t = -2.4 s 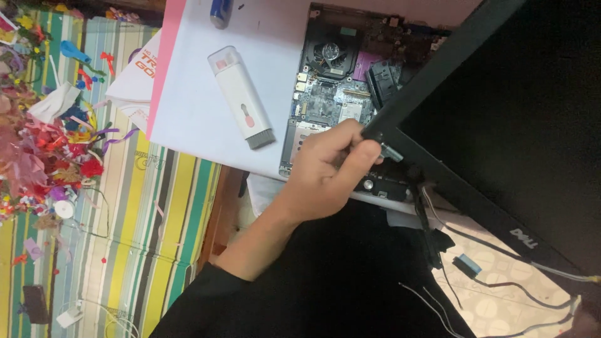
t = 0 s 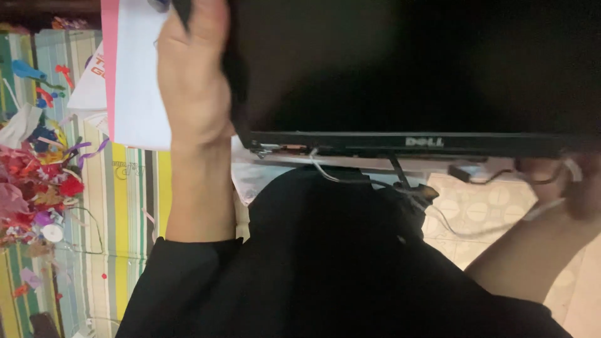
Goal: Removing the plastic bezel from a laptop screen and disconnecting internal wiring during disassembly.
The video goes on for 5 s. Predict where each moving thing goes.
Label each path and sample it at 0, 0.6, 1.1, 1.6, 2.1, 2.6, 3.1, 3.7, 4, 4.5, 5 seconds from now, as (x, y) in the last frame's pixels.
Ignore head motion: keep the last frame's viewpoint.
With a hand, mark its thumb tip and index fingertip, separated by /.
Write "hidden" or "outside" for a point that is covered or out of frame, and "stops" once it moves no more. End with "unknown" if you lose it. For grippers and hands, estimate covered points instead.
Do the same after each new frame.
black Dell laptop screen with attached cables: (413, 61) (346, 58) (352, 21) outside outside outside outside outside outside outside outside
long plastic hinge cover with buttons: (398, 169) (398, 155) (461, 136) outside outside outside outside outside outside (578, 163) (544, 149)
left hand: outside (201, 8)/outside (236, 23)/outside (219, 8)/outside (209, 22)/outside (185, 43)/outside (201, 42)/outside (192, 35)/outside (196, 15)/outside (211, 3)/outside (214, 23)/outside
right hand: (568, 137)/(568, 129) (408, 210)/(413, 195) (487, 202)/(518, 174) outside outside outside outside outside outside outside outside

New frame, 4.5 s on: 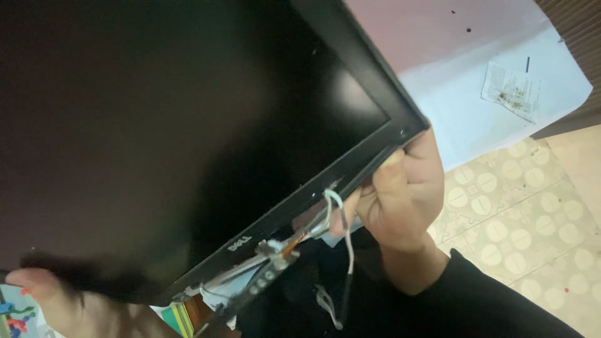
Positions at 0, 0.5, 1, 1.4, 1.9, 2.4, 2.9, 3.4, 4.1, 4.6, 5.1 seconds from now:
black Dell laptop screen with attached cables: (164, 117) (166, 123) (134, 150) (139, 160) (127, 160) (130, 156) (134, 159) (160, 151) (169, 146) (192, 147) (195, 146)
long plastic hinge cover with buttons: (296, 246) (301, 229) (288, 217) (295, 230) (292, 212) (296, 211) (294, 209) (285, 195) (301, 197) (302, 208) (312, 197)
left hand: (14, 284)/(53, 193) (10, 304)/(49, 203) (23, 303)/(15, 262) (25, 298)/(17, 259) (21, 308)/(26, 278) (25, 298)/(13, 272) (35, 301)/(21, 267) (39, 298)/(43, 272) (63, 302)/(61, 287) (89, 306)/(102, 303) (90, 301)/(107, 301)
right hand: (387, 153)/(379, 123) (407, 134)/(393, 111) (365, 111)/(347, 92) (340, 112)/(320, 104) (333, 99)/(337, 70) (329, 99)/(309, 103) (328, 98)/(305, 135) (362, 95)/(307, 127) (336, 122)/(333, 129) (362, 138)/(346, 135) (378, 117)/(333, 128)

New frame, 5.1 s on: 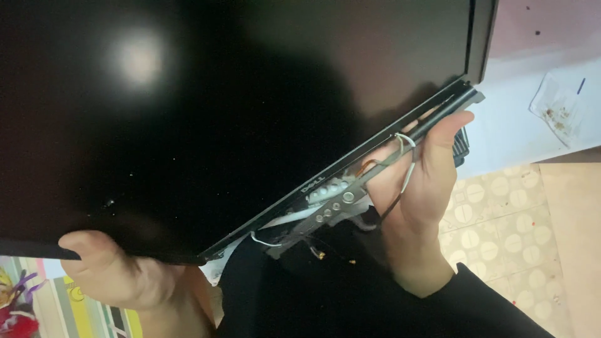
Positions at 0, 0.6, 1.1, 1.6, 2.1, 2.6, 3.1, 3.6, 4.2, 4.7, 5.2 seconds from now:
black Dell laptop screen with attached cables: (216, 94) (223, 95) (229, 92) (227, 92) (207, 109) (224, 134) (209, 161) (201, 169) (216, 161) (262, 153) (271, 148)
long plastic hinge cover with buttons: (363, 185) (352, 185) (353, 185) (353, 179) (341, 176) (317, 182) (328, 174) (326, 175) (336, 177) (339, 205) (333, 206)
left hand: (78, 243)/(94, 245) (82, 236)/(98, 226) (109, 242)/(79, 248) (91, 239)/(115, 242) (108, 221)/(141, 211) (97, 214)/(91, 186) (108, 229)/(101, 207) (113, 227)/(129, 220) (129, 225)/(150, 206) (175, 192)/(205, 188) (214, 221)/(202, 242)
right hand: (468, 112)/(417, 113) (456, 121)/(415, 104) (455, 117)/(414, 86) (448, 107)/(412, 74) (427, 102)/(377, 90) (383, 179)/(363, 178) (257, 264)/(252, 258) (252, 253)/(260, 263) (261, 253)/(278, 276) (273, 260)/(286, 282) (275, 258)/(265, 249)

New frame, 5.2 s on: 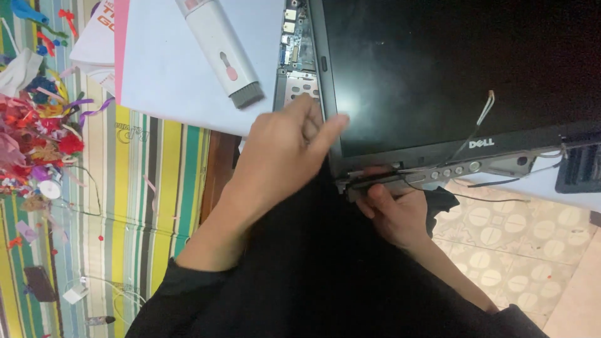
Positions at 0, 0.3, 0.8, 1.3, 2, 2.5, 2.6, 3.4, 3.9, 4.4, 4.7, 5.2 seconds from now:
black Dell laptop screen with attached cables: (460, 61) (456, 68) (449, 84) (441, 78) (438, 83) (440, 82) (438, 81) (436, 85) (440, 85) (442, 85) (443, 85) (448, 86)
long plastic hinge cover with buttons: (486, 165) (481, 165) (481, 163) (475, 160) (472, 162) (471, 164) (466, 162) (467, 163) (469, 162) (474, 164) (472, 162) (478, 162)
left hand: (341, 119)/(312, 136) (347, 202)/(348, 172) (351, 182)/(348, 171) (344, 185)/(340, 130) (338, 195)/(348, 139) (336, 192)/(346, 148) (338, 197)/(344, 147) (336, 162)/(332, 188) (340, 157)/(333, 194) (338, 157)/(337, 199) (340, 156)/(332, 198) (334, 150)/(330, 192)
right hand: (376, 189)/(366, 176) (372, 185)/(361, 178) (379, 180)/(369, 177) (378, 179)/(365, 176) (379, 177)/(368, 180) (379, 168)/(370, 186) (377, 169)/(367, 198) (384, 176)/(371, 202) (385, 183)/(358, 168) (386, 181)/(356, 169) (379, 189)/(357, 167) (364, 183)/(367, 209)

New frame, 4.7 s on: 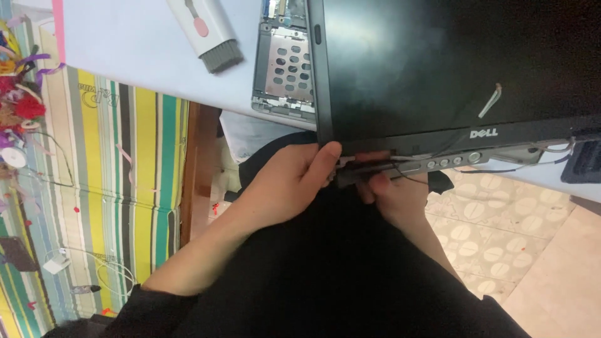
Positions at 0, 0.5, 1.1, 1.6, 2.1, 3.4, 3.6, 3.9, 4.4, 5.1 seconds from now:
black Dell laptop screen with attached cables: (465, 58) (471, 60) (456, 53) (462, 64) (465, 66) (458, 72) (462, 72) (475, 73) stops
long plastic hinge cover with buttons: (486, 155) (493, 154) (486, 161) (481, 162) (469, 159) (477, 164) (478, 163) (492, 162) (490, 161) (477, 167)
left hand: (334, 141)/(323, 188) (328, 136)/(320, 184) (281, 86)/(279, 67) (400, 146)/(407, 159) (396, 155)/(401, 169) (405, 187)/(406, 183) (407, 183)/(401, 183) (412, 179)/(410, 190) (405, 186)/(405, 183) (409, 197)/(412, 185)
right hand: (376, 180)/(352, 152) (360, 173)/(361, 200) (368, 177)/(355, 162) (386, 180)/(385, 176) (413, 170)/(395, 167) (365, 175)/(353, 165) (394, 169)/(387, 158) (397, 158)/(379, 155) (401, 166)/(388, 163) (381, 166)/(381, 143)

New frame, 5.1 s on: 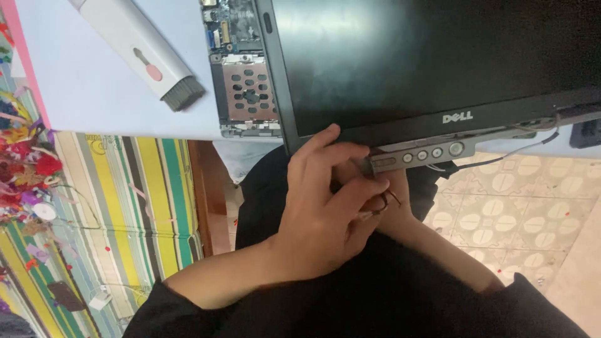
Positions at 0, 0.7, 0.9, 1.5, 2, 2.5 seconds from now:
black Dell laptop screen with attached cables: (437, 52) (403, 50) (405, 51) (439, 36) (410, 46) (400, 41)
long plastic hinge cover with buttons: (468, 146) (458, 143) (461, 146) (484, 135) (479, 144) (467, 139)
left hand: (383, 198)/(381, 186) (292, 139)/(272, 177) (295, 138)/(277, 177) (302, 137)/(294, 168) (296, 138)/(281, 172) (303, 168)/(299, 169)
right hand: (366, 162)/(362, 138) (344, 164)/(335, 158) (346, 174)/(337, 156) (350, 169)/(339, 156) (355, 156)/(354, 182) (354, 154)/(340, 156)

